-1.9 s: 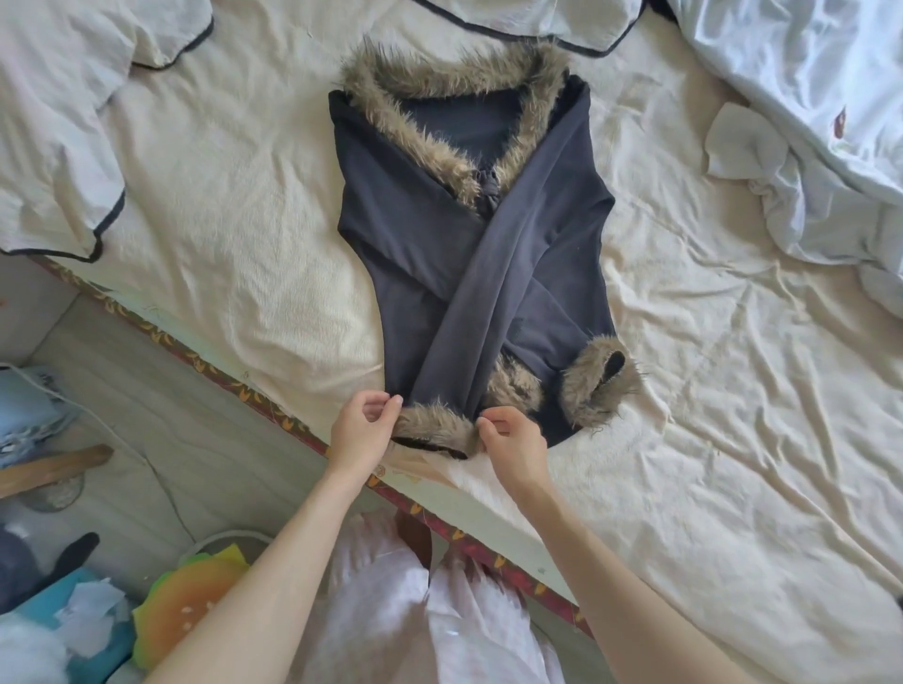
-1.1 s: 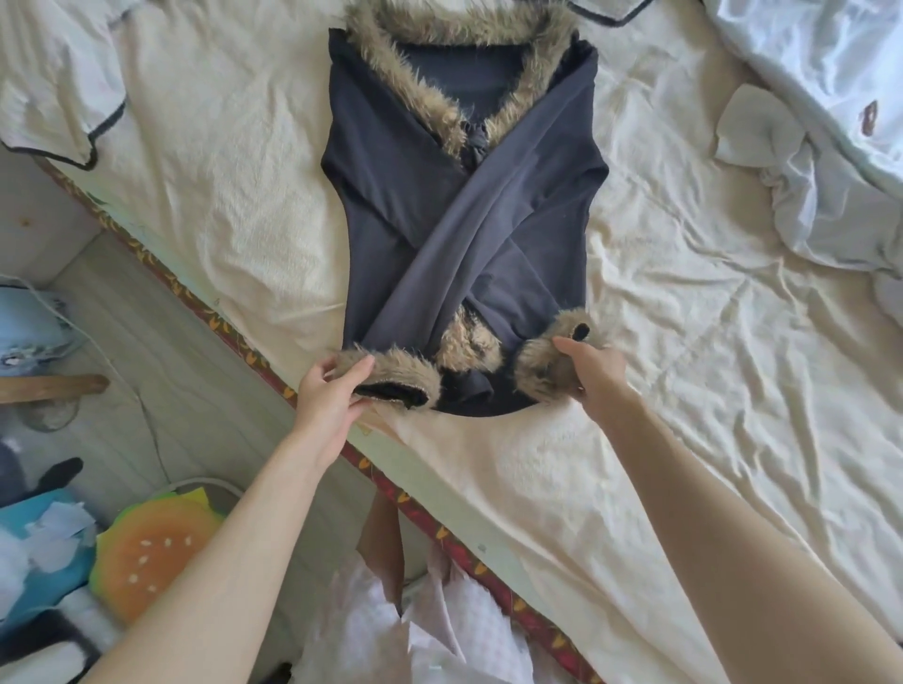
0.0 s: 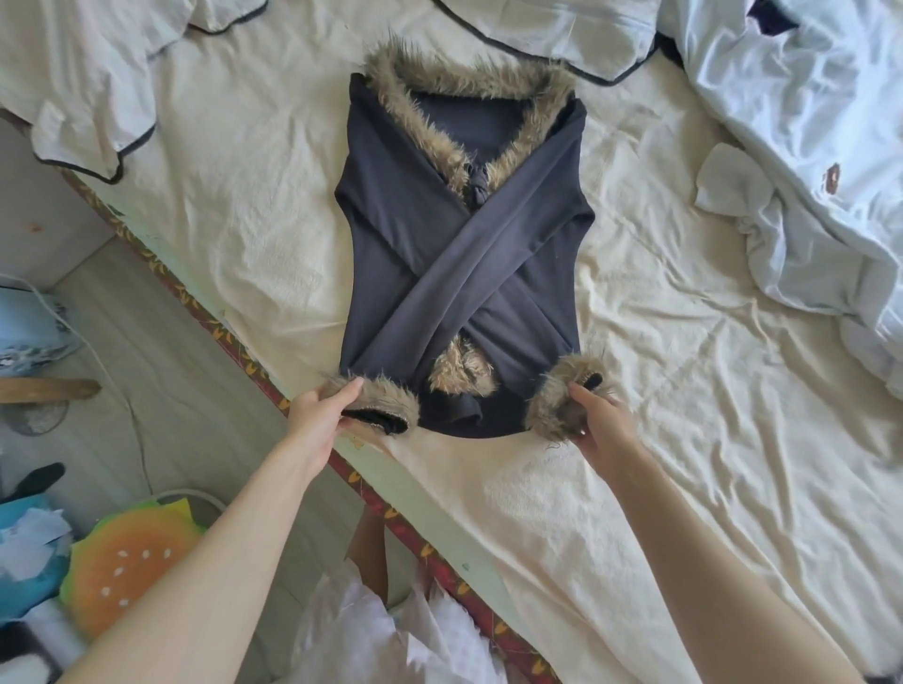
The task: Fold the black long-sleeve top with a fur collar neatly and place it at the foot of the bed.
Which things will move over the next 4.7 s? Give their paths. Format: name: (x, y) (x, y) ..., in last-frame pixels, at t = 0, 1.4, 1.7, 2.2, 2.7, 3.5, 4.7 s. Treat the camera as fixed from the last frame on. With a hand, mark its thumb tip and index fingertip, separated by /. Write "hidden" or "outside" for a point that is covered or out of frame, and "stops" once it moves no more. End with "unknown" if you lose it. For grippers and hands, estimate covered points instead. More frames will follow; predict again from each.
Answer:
black long-sleeve top with fur collar: (466, 254) (473, 233) (475, 238) (474, 224) (476, 212) (474, 223) (644, 360)
left hand: (362, 380)/(357, 382) (355, 103)/(363, 137) (469, 221)/(476, 192) (430, 138)/(420, 115) (420, 84)/(409, 91) (368, 164)/(324, 159) (472, 224)/(448, 196)
right hand: (564, 390)/(564, 388) (593, 154)/(589, 171) (506, 219)/(507, 189) (567, 125)/(571, 127) (574, 126)/(575, 134) (577, 200)/(615, 201) outside

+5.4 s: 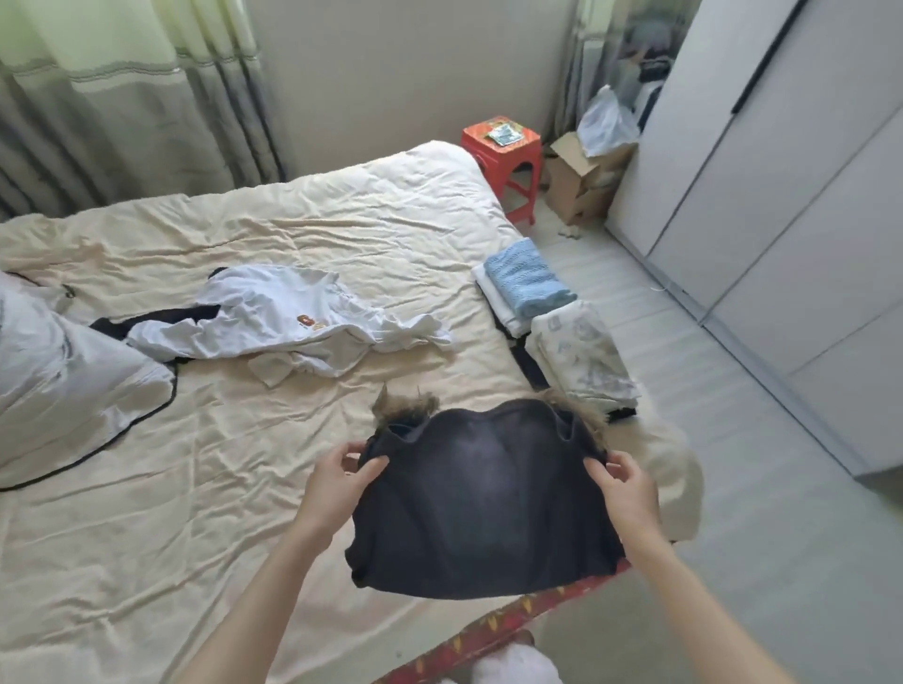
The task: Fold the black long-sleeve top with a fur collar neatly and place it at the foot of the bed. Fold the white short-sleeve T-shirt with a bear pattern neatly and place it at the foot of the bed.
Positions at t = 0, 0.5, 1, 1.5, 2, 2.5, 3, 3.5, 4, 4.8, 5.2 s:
black long-sleeve top with fur collar: (483, 498) (589, 374) (606, 354) (596, 353) (600, 345) (591, 354) stops
white T-shirt with bear pattern: (289, 317) (289, 317) (289, 317) (289, 317) (289, 317) (289, 317) (289, 317) (289, 317) (289, 317) (289, 324) (296, 366)
left hand: (384, 459)/(377, 453) (564, 291)/(554, 283) (606, 271)/(599, 269) (589, 281)/(584, 270) (597, 334)/(593, 317) (593, 333)/(589, 320) (552, 340)/(547, 313) (373, 377)/(350, 344) (272, 467)/(254, 441) (320, 445)/(308, 424) (307, 431)/(305, 416)
right hand: (585, 454)/(592, 456) (677, 413)/(671, 417) (655, 413)/(646, 411) (639, 408)/(632, 408) (627, 360)/(626, 353) (599, 356)/(602, 336) (590, 343)/(593, 314) (433, 342)/(428, 305) (353, 389)/(352, 363) (386, 334)/(389, 339) (395, 432)/(395, 433)

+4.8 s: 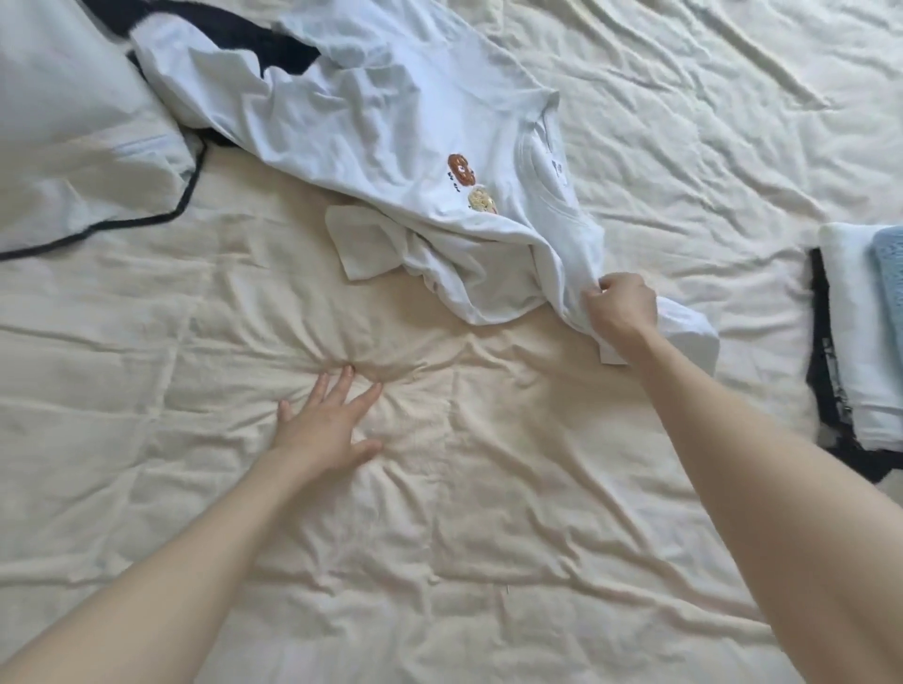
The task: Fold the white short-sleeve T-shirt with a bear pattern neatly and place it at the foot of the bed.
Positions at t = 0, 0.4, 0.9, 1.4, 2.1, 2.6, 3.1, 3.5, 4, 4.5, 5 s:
white T-shirt with bear pattern: (416, 155) (399, 256) (406, 342) (388, 381) (451, 424) outside outside hidden (19, 655) outside outside
left hand: (382, 436)/(377, 376) (368, 469)/(378, 426) (459, 552)/(475, 544) (364, 675)/(400, 647) outside unknown
right hand: (595, 290)/(596, 304) (537, 551)/(537, 554) outside (464, 608)/(475, 593) unknown

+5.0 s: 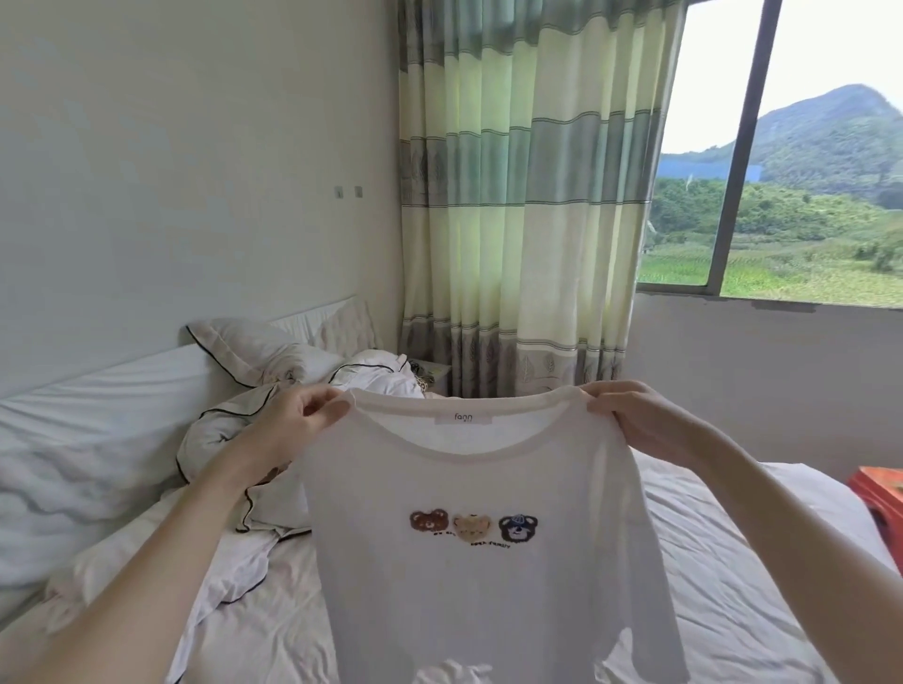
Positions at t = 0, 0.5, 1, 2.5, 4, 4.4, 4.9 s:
white T-shirt with bear pattern: (480, 592) (455, 619) outside (413, 644) (411, 664) (413, 674) outside
left hand: (347, 401)/(356, 415) (344, 423)/(326, 437) (315, 493)/(309, 498) (363, 531)/(355, 539) (239, 641)/(238, 644) outside outside
right hand: (586, 407)/(564, 411) (592, 428)/(587, 437) (629, 470)/(626, 482) (458, 513)/(465, 521) outside outside outside

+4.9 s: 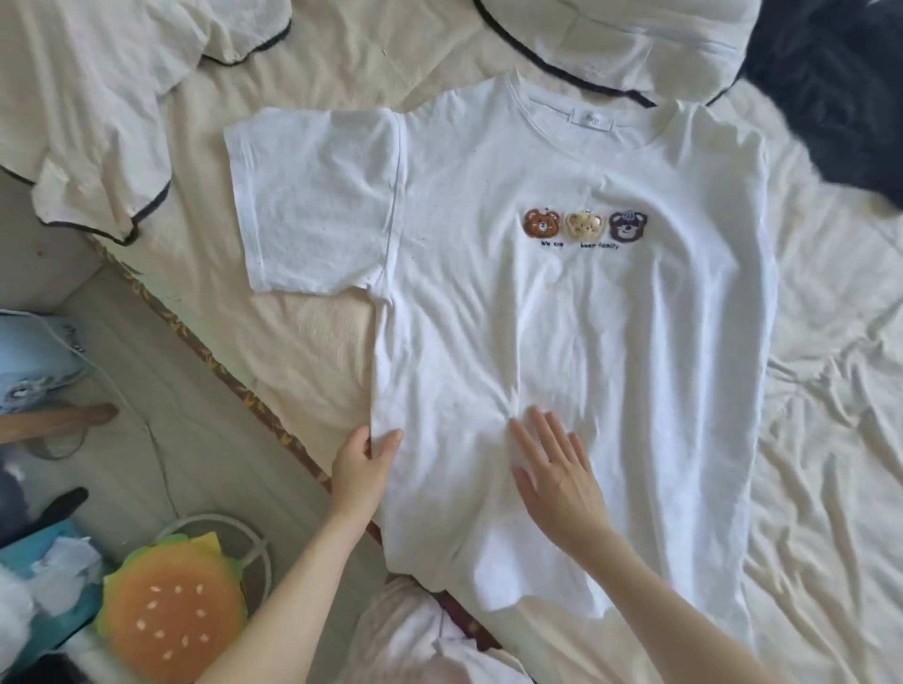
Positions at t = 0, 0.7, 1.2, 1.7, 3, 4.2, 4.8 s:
white T-shirt with bear pattern: (571, 346) (573, 373) (570, 378) (593, 412) (558, 381) (568, 366) (582, 366)
left hand: (399, 431)/(397, 437) (401, 538)/(396, 564) (392, 578)/(390, 608) (329, 591)/(326, 576) (588, 460)/(584, 405) (632, 356)/(630, 312) (631, 354)/(629, 311)
right hand: (520, 462)/(515, 414) (711, 579)/(721, 555) (722, 584)/(720, 600) (832, 622)/(823, 625) (778, 454)/(795, 433) (854, 279)/(859, 279) (897, 272)/(899, 271)

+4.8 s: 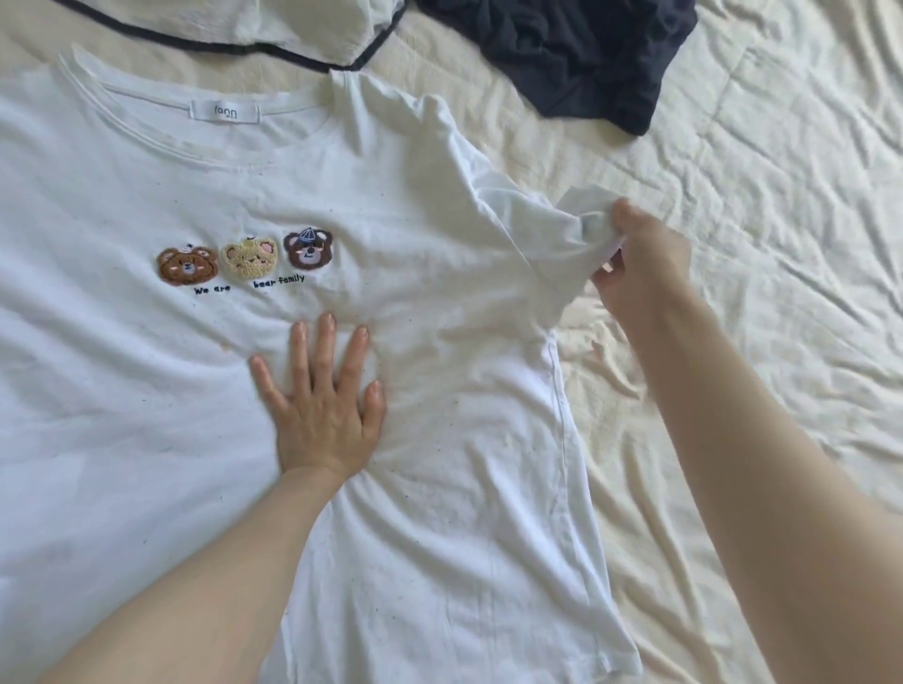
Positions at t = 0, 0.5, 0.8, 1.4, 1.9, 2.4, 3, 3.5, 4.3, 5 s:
white T-shirt with bear pattern: (268, 423) (266, 415) (269, 419) (257, 444) (302, 436) (294, 427) (290, 438) (300, 411) (300, 411) (309, 404)
left hand: (370, 378)/(355, 324) (369, 377)/(355, 326) (368, 377)/(356, 325) (313, 222)/(298, 195) (439, 98)/(439, 100) (377, 151)/(370, 157) (292, 276)/(271, 251) outside outside outside
right hand: (608, 209)/(604, 207) (621, 221)/(613, 231) (654, 197)/(661, 188) (449, 396)/(452, 379) (558, 280)/(550, 289) (480, 344)/(480, 331) (454, 405)/(467, 396) (308, 522)/(344, 436) outside outside

